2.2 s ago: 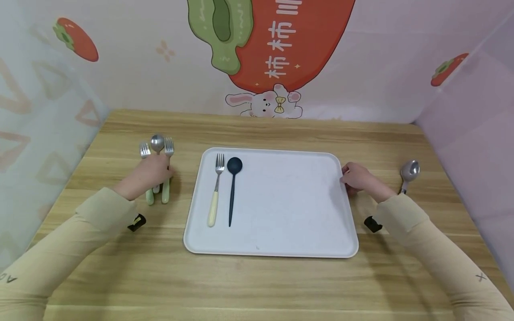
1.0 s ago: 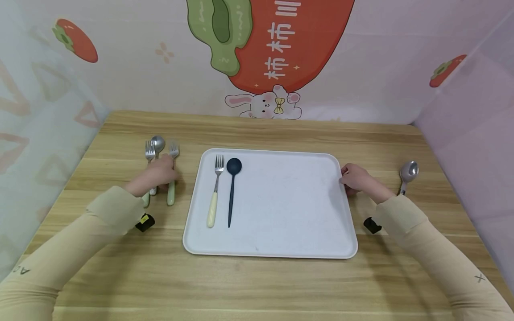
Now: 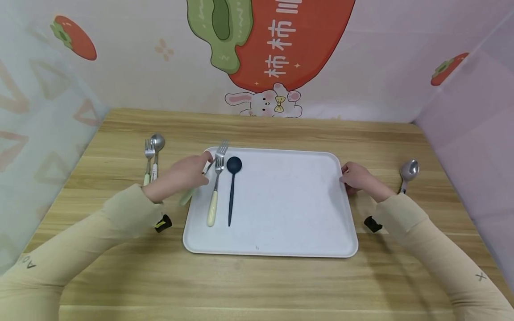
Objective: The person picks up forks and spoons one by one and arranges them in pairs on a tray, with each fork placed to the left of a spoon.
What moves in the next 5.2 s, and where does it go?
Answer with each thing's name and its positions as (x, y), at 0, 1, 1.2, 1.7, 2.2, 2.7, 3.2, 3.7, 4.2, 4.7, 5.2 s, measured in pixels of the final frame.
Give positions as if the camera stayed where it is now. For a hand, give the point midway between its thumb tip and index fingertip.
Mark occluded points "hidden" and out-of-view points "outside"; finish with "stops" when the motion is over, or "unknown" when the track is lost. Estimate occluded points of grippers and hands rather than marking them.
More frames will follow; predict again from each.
green-handled fork: (204, 173) (233, 184) (240, 184) (251, 186) (251, 190) stops
left hand: (204, 172) (233, 183) (238, 183) (247, 183) (247, 184) (248, 184) (248, 185) (247, 185) (247, 186) (242, 189) (222, 183)

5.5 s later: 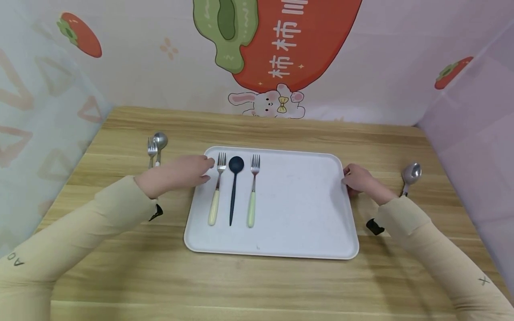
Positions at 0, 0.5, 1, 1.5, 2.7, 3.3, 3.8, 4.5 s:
white-handled metal spoon: (158, 161) (158, 161) (158, 161) (158, 162) (171, 166) (190, 169) (212, 174) (244, 184)
left hand: (205, 174) (180, 160) (160, 156) (155, 161) (167, 167) (190, 168) (212, 176) (244, 187)

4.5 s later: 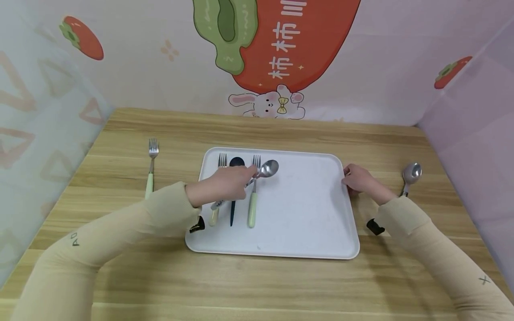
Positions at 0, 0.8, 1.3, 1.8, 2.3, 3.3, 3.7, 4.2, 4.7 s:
white-handled metal spoon: (245, 185) (265, 189) (271, 190) stops
left hand: (245, 187) (264, 190) (268, 189) (269, 184) (269, 183) (268, 185) (268, 185) (269, 186) (266, 197)

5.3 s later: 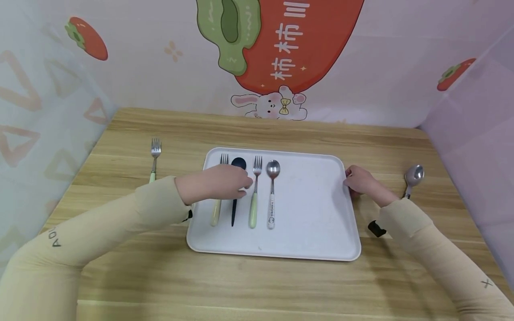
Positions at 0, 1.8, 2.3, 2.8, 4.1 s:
green-handled fork: (153, 170) hidden (154, 171) (155, 172) (192, 176)

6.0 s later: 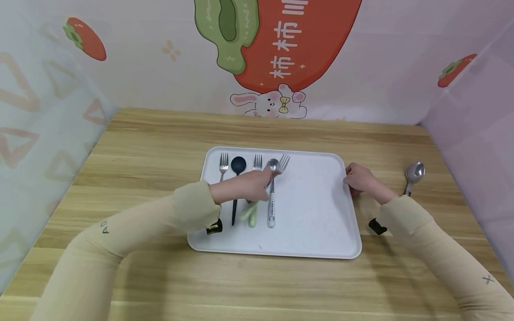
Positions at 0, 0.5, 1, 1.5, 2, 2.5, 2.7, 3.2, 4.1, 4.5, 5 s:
green-handled fork: (265, 186) (278, 186) (286, 185) (290, 188) stops
left hand: (266, 188) (279, 181) (286, 179) (289, 185) (288, 184) (289, 185) (289, 185) (289, 185) (290, 191) (274, 192) (233, 174)

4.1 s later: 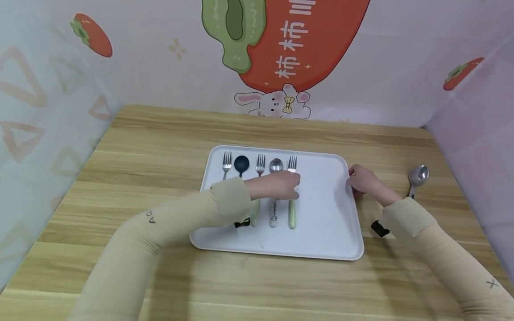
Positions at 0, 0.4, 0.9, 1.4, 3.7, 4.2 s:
left hand: (293, 191) (277, 192) (236, 173) (209, 160) (201, 175) (201, 175)

